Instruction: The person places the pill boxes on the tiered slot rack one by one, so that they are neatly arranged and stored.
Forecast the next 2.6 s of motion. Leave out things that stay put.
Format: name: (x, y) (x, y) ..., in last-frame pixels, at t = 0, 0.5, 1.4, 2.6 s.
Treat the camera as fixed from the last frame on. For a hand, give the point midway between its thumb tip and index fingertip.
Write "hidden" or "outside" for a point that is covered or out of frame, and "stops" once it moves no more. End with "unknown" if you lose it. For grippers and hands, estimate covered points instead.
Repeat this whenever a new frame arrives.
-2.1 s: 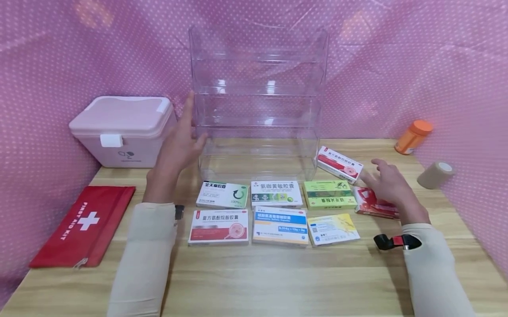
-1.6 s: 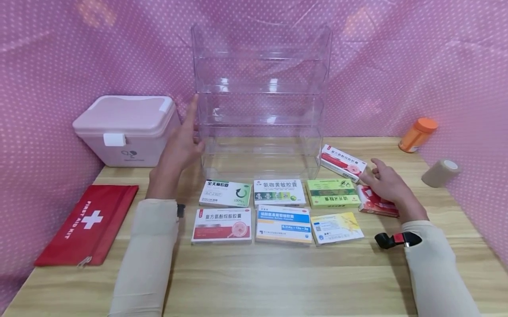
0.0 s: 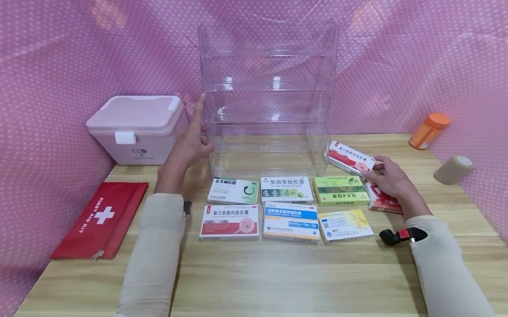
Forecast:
white and red pill box: (351, 158) (352, 159) (352, 158) (365, 119)
right hand: (365, 162) (366, 162) (367, 163) (383, 132)

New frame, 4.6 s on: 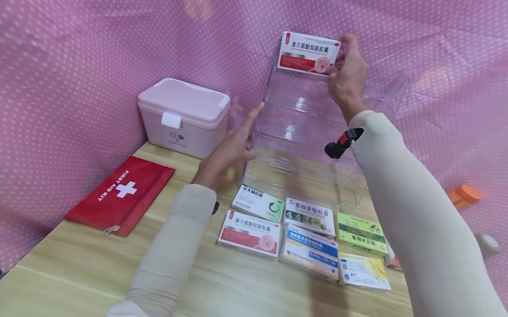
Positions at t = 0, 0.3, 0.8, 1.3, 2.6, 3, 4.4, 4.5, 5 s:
red pill box: (394, 259) (394, 259) (394, 259) (394, 259) (394, 259) hidden (427, 253) stops
right hand: (328, 57) (330, 60) (346, 62) (407, 112) (423, 254) unknown

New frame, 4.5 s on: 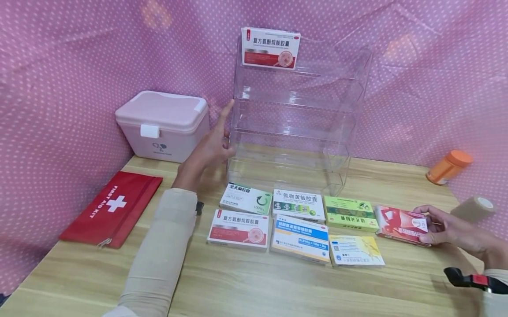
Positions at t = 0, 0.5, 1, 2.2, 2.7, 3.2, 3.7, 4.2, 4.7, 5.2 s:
red pill box: (403, 225) (403, 223) (402, 222) (423, 152) (364, 86) (347, 36) (333, 34) (321, 55) stops
right hand: (408, 225) (410, 220) (408, 219) (443, 148) (382, 79) (366, 29) (350, 24) (341, 46) (343, 58) (363, 95)

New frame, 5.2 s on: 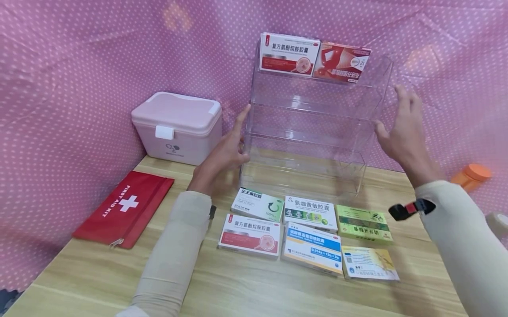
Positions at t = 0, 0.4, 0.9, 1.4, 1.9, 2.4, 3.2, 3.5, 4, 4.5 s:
lime green pill box: (364, 223) (364, 223) (364, 223) (364, 223) (365, 224) (366, 224) (366, 224) (368, 220) (369, 218) (372, 217)
right hand: (382, 103) (391, 157) (377, 199) (376, 210) (374, 216) (376, 219) (377, 219) (379, 215) (380, 212) (382, 210)

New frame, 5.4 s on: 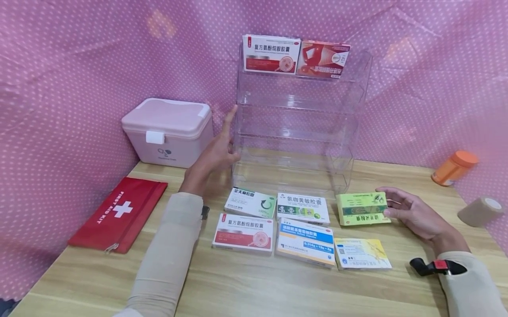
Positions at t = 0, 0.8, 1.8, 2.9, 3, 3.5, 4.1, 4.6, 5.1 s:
lime green pill box: (364, 208) (355, 186) (319, 77) (266, 88) stops
right hand: (376, 201) (373, 177) (338, 77) (288, 83) (288, 83) (328, 106) (391, 164) (384, 229) (368, 239)

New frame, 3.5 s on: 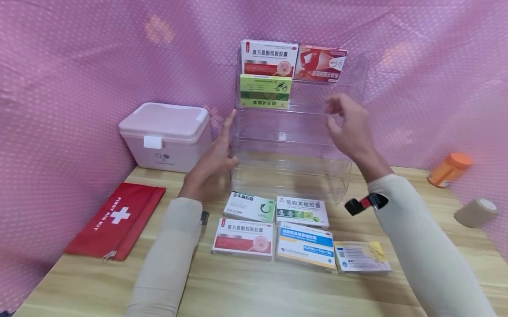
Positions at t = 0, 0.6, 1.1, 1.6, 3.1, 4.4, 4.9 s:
yellow and white pill box: (363, 257) (363, 257) (363, 257) (363, 256) (360, 240) (358, 227) (354, 197)
right hand: (325, 109) (388, 166) (382, 231) (367, 242) (365, 241) (364, 218) (366, 190)

